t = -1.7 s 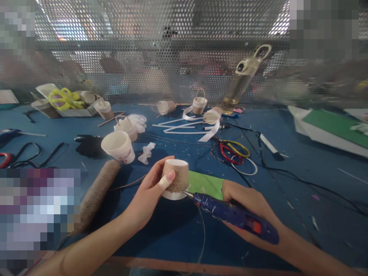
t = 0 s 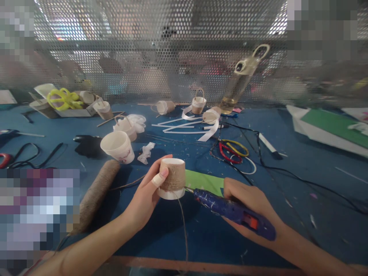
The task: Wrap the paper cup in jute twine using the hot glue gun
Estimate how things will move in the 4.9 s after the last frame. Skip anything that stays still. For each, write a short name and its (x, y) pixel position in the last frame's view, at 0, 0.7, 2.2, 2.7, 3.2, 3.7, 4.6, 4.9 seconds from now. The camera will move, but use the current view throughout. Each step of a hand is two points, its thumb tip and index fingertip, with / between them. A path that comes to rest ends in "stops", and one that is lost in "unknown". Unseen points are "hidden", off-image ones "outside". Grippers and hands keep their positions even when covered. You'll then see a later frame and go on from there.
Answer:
twine-wrapped paper cup: (172, 179) (172, 179) (172, 179) (173, 180) (172, 176) (177, 179) (182, 185) (183, 187)
blue hot glue gun: (232, 212) (234, 214) (233, 213) (234, 214) (210, 195) (207, 192) stops
jute twine strand: (185, 228) (179, 229) (178, 227) (180, 228) (180, 227) (199, 225) (230, 226) (230, 227)
left hand: (167, 166)/(171, 157) (167, 165)/(173, 158) (167, 164)/(173, 159) (167, 165)/(175, 160) (163, 163)/(168, 156) (175, 171)/(173, 158) (180, 175)/(179, 163) (181, 175)/(181, 165)
right hand: (228, 208)/(236, 209) (228, 211)/(237, 210) (224, 207)/(236, 210) (224, 208)/(236, 210) (201, 216)/(202, 178) (221, 271)/(207, 237) (209, 197)/(210, 202) (208, 196)/(210, 202)

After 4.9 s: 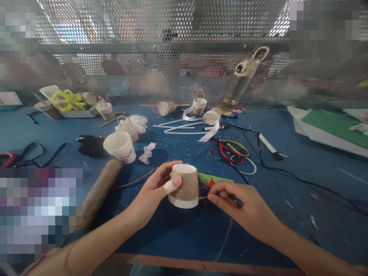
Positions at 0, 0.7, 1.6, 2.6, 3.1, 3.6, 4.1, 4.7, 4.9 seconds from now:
twine-wrapped paper cup: (184, 186) (187, 189) (190, 193) (169, 173) stops
blue hot glue gun: (206, 191) (206, 191) (206, 191) (206, 191) (209, 190) (216, 193) (219, 195) (218, 197) (221, 192)
jute twine strand: (230, 225) (229, 226) (228, 229) (194, 222) (194, 222) (191, 222) stops
light green paper strip: (212, 182) (212, 182) (212, 182) (212, 182) (206, 181) (202, 181) (203, 185) stops
left hand: (182, 174)/(182, 164) (184, 177)/(186, 166) (186, 185)/(189, 169) (161, 159)/(174, 155) (161, 160)/(172, 157) (159, 159)/(170, 155) stops
right hand: (209, 195)/(210, 201) (208, 195)/(212, 201) (207, 196)/(210, 203) (222, 192)/(209, 182) (223, 199)/(212, 188) (223, 195)/(217, 193) (227, 194)/(221, 193) (224, 196)/(220, 194) (227, 192)/(222, 189)

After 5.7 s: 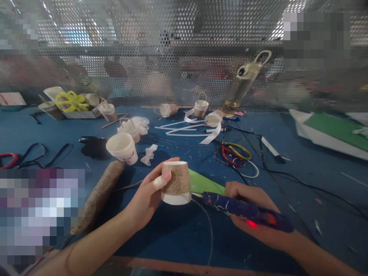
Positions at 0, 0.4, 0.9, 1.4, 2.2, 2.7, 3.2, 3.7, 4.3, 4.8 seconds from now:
blue hot glue gun: (244, 212) (247, 216) (245, 219) (245, 215) (244, 217) (241, 221) stops
jute twine strand: (211, 229) (214, 231) (214, 234) (198, 232) (199, 233) (203, 233) (199, 233) (201, 234) (199, 234) (191, 234)
left hand: (171, 170)/(179, 160) (174, 172)/(180, 162) (177, 174)/(182, 162) (174, 170)/(179, 160) (175, 172)/(178, 160) (182, 178)/(177, 160) (175, 173)/(177, 159) (180, 174)/(179, 160) (175, 171)/(177, 159) (171, 167)/(177, 158)
right hand: (227, 210)/(239, 212) (229, 214)/(241, 213) (229, 219)/(240, 216) (230, 213)/(243, 212) (230, 216)/(244, 215) (225, 218)/(241, 216) (226, 213)/(242, 214) (226, 219)/(239, 217) (227, 218)/(240, 218) (227, 215)/(241, 216)

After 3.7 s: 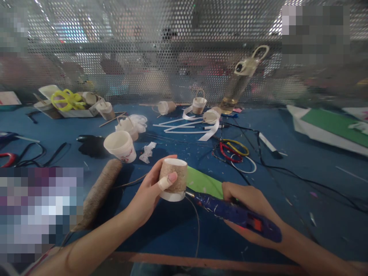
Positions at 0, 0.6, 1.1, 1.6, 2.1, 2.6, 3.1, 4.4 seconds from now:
twine-wrapped paper cup: (173, 179) (174, 179) (172, 179) (174, 180) (174, 179) (174, 179) (171, 175) (182, 182)
blue hot glue gun: (235, 215) (235, 215) (235, 213) (236, 215) (237, 213) (236, 215) (206, 197) (209, 198)
jute twine strand: (199, 228) (197, 228) (189, 228) (188, 228) (186, 228) (193, 228) (190, 227) (233, 233)
left hand: (178, 170)/(177, 157) (172, 168)/(175, 156) (169, 164)/(175, 155) (169, 164)/(175, 157) (170, 164)/(176, 157) (170, 165)/(174, 156) (166, 164)/(167, 153) (182, 182)/(178, 160)
right hand: (223, 213)/(236, 211) (225, 212)/(237, 211) (225, 209)/(238, 209) (223, 212)/(237, 210) (223, 212)/(237, 210) (222, 211)/(236, 209) (204, 211)/(200, 177) (211, 203)/(207, 201)

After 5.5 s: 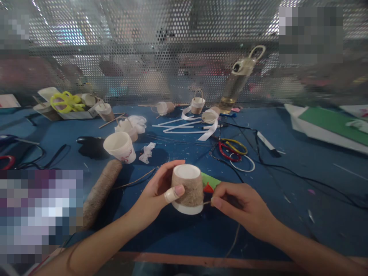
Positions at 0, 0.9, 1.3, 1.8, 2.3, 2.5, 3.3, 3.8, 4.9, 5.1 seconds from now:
twine-wrapped paper cup: (187, 189) (189, 191) (191, 194) (186, 191) (189, 194) (189, 196) (170, 181) (164, 174) (173, 178) (173, 178)
blue hot glue gun: (207, 197) (207, 197) (207, 197) (207, 197) (207, 197) (207, 197) (209, 197) (215, 202) (240, 208) (242, 209)
jute twine strand: (237, 230) (236, 232) (236, 234) (235, 234) (235, 236) (233, 236) (204, 221) (189, 223) (203, 223) (199, 225)
light green paper strip: (210, 182) (210, 182) (210, 182) (210, 182) (210, 182) (210, 182) (210, 182) (198, 180) (207, 185) (207, 185)
left hand: (184, 186)/(184, 164) (184, 187)/(186, 166) (184, 190)/(188, 168) (186, 189)/(187, 166) (186, 192)/(188, 167) (184, 197)/(188, 168) (159, 170)/(168, 154) (149, 161)/(163, 148) (166, 165)/(173, 154) (167, 166)/(173, 154)
right hand: (209, 197)/(217, 211) (208, 198)/(216, 210) (208, 199)/(215, 210) (206, 202)/(209, 209) (208, 203)/(214, 212) (209, 203)/(213, 211) (221, 206)/(203, 189) (225, 200)/(214, 197) (223, 200)/(239, 206) (224, 201)/(239, 207)

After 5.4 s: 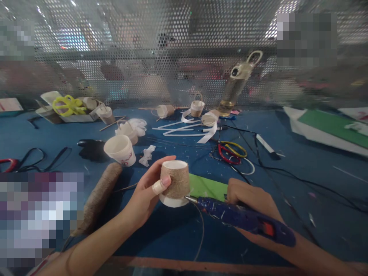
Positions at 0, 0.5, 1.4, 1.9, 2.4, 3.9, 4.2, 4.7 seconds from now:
blue hot glue gun: (243, 219) (243, 218) (240, 216) (238, 221) (237, 217) stops
jute twine strand: (203, 231) (202, 230) (201, 230) (189, 232) (182, 232) (189, 231) (192, 231) (185, 232)

